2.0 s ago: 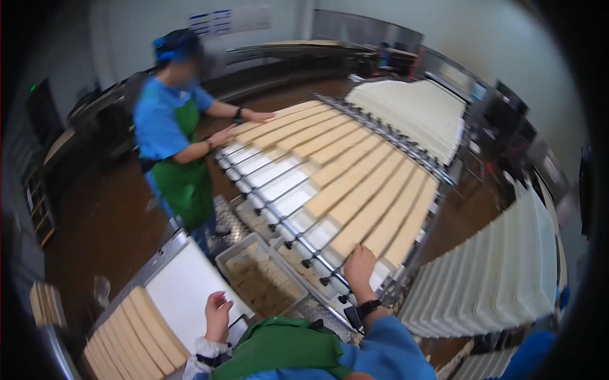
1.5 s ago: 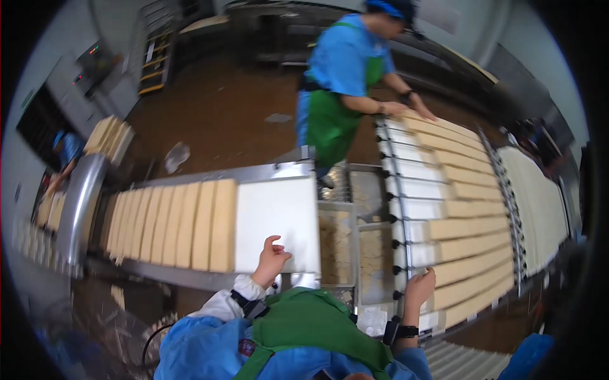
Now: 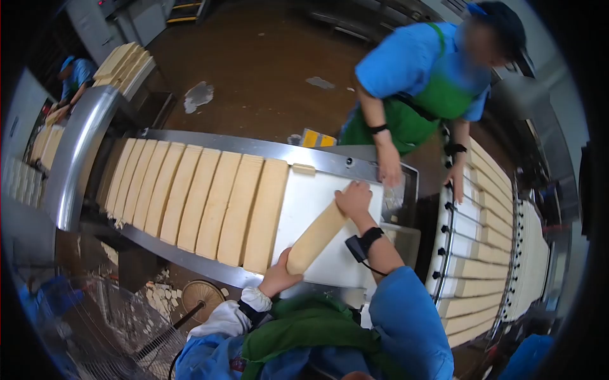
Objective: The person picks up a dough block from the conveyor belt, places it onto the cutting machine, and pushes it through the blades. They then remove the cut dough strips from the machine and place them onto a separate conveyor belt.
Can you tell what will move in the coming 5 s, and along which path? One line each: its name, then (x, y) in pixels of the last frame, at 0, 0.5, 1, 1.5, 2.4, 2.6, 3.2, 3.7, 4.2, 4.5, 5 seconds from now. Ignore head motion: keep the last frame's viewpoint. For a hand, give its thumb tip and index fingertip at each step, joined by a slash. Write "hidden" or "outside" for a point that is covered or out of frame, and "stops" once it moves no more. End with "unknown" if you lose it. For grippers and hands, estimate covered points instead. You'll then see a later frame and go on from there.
long pale dough block: (317, 237) (347, 258) (450, 240) (458, 242) (478, 268) stops
long pale dough block: (240, 209) (240, 209) (240, 209) (240, 209) (240, 209) (240, 209) (240, 209) (240, 209) (282, 225) (282, 224) (330, 245)
left hand: (301, 277)/(290, 247) (316, 272)/(311, 248) (444, 254)/(449, 230) (455, 239)/(450, 221) (453, 283)/(459, 272) (449, 279)/(455, 268) (422, 270)/(424, 254) (298, 274)/(275, 262) (284, 276)/(262, 254) (284, 276)/(264, 255) (305, 278)/(300, 249)
right hand: (337, 195)/(354, 186) (378, 263)/(383, 244) (472, 251)/(477, 235) (465, 250)/(470, 249) (457, 289)/(475, 279) (454, 289)/(471, 280) (449, 286)/(471, 281) (380, 258)/(385, 240) (282, 189)/(289, 168) (280, 184)/(290, 163) (353, 209)/(372, 199)

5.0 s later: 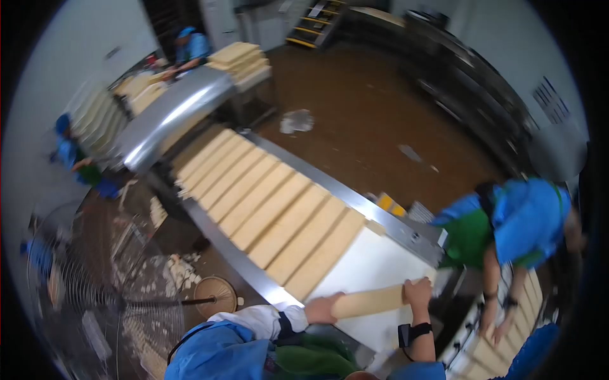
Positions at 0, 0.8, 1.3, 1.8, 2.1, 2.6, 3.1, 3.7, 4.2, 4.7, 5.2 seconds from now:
long pale dough block: (369, 302) outside outside outside outside outside outside outside hidden hidden hidden
long pale dough block: (305, 239) (305, 239) (305, 239) (305, 239) (305, 239) (305, 239) (305, 239) (305, 239) (305, 239) (341, 272) (346, 279)
thin dough end slice: hidden hidden hidden hidden hidden outside outside (440, 375) hidden hidden hidden
left hand: (336, 321)/(345, 295) outside/(416, 379) outside outside outside outside outside (434, 375)/(441, 362) (366, 328)/(361, 312) (320, 310)/(313, 287) (329, 314)/(322, 294)
right hand: (403, 279)/(421, 277) outside outside outside outside outside outside outside (424, 361)/(441, 349) (357, 249)/(372, 230) (362, 237)/(377, 227)

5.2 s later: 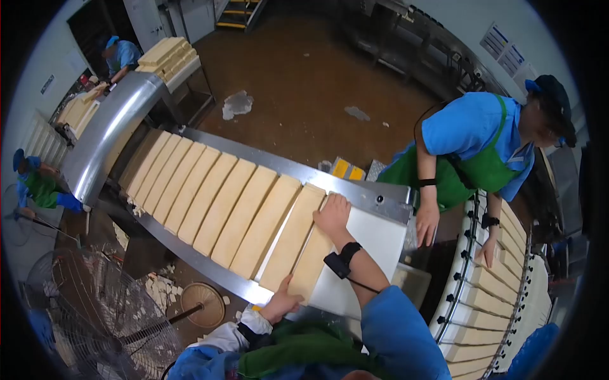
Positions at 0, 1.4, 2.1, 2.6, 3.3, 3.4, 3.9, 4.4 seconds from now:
long pale dough block: (313, 256) (457, 313) (468, 316) (475, 320) stops
long pale dough block: (265, 226) (265, 226) (265, 226) (265, 226) (265, 226) (265, 226) (300, 242) (305, 247)
short dough chunk: hidden hidden (458, 310) (462, 334) hidden hidden hidden hidden
left hand: (303, 298)/(292, 278) (455, 325)/(469, 300) (445, 305)/(448, 293) (441, 308)/(444, 292) (397, 307)/(401, 297) (379, 306)/(379, 296) (292, 300)/(275, 283) (295, 295)/(279, 272)
right hand: (317, 210)/(331, 196) (461, 324)/(472, 307) (457, 318)/(472, 312) (455, 337)/(472, 330) (452, 326)/(472, 323) (445, 315)/(466, 306) (322, 231)/(329, 208) (312, 205)/(324, 190)

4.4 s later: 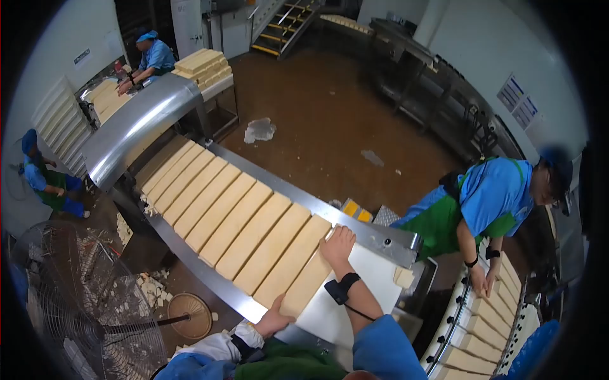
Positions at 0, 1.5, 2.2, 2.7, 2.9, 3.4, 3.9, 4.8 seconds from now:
long pale dough block: (310, 276) outside outside outside outside outside outside hidden
long pale dough block: (272, 249) (272, 249) (272, 249) (272, 249) (272, 249) (272, 249) (272, 249) (305, 276)
left hand: (295, 319)/(283, 296) outside outside/(421, 379) outside outside (425, 365)/(433, 353) (357, 338)/(356, 324) (292, 317)/(278, 294)
right hand: (324, 238)/(338, 226) outside outside outside outside outside (417, 363)/(436, 351) (317, 237)/(332, 223)

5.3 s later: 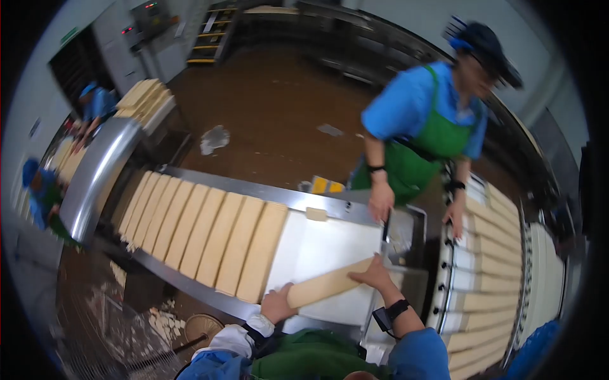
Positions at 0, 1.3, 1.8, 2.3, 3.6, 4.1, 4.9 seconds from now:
long pale dough block: (328, 283) (467, 278) (466, 278) (484, 283) stops
thin dough end slice: hidden (454, 268) (438, 269) (472, 312) hidden hidden hidden
short dough chunk: hidden hidden (459, 274) (467, 315) hidden hidden hidden
left hand: (297, 310)/(292, 285) (459, 276)/(454, 257) (438, 271)/(439, 258) (468, 313)/(475, 301) (401, 310)/(399, 295) (385, 317)/(383, 305) (385, 317)/(384, 310)
right hand: (351, 274)/(377, 254) (470, 280)/(478, 277) (458, 276)/(470, 270) (462, 320)/(478, 306) (433, 324)/(456, 319) (430, 325)/(452, 321) (426, 328)/(448, 323)

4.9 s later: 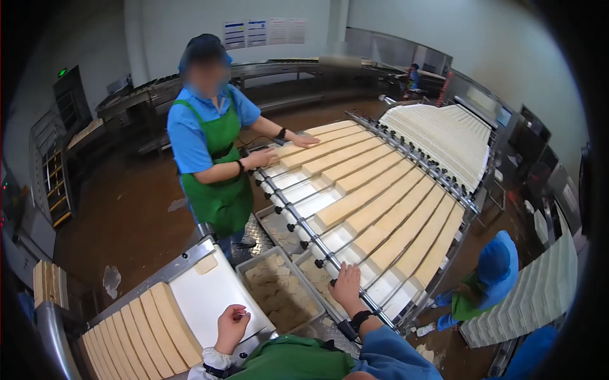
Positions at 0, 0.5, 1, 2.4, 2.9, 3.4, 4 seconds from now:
long pale dough block: (159, 332) (159, 332) (159, 332) (159, 332) (159, 332) (159, 332) (141, 324)
left hand: (248, 314)/(244, 309) (250, 310)/(245, 304) (250, 309)/(246, 305) (246, 317)/(243, 312) (252, 316)/(248, 311) (228, 330)/(221, 325) (206, 360)/(192, 356)
right hand: (328, 284)/(345, 263) (332, 284)/(347, 263) (332, 285)/(347, 261) (329, 286)/(345, 262) (328, 290)/(346, 262) (294, 283)/(299, 256) (163, 302)/(156, 287)

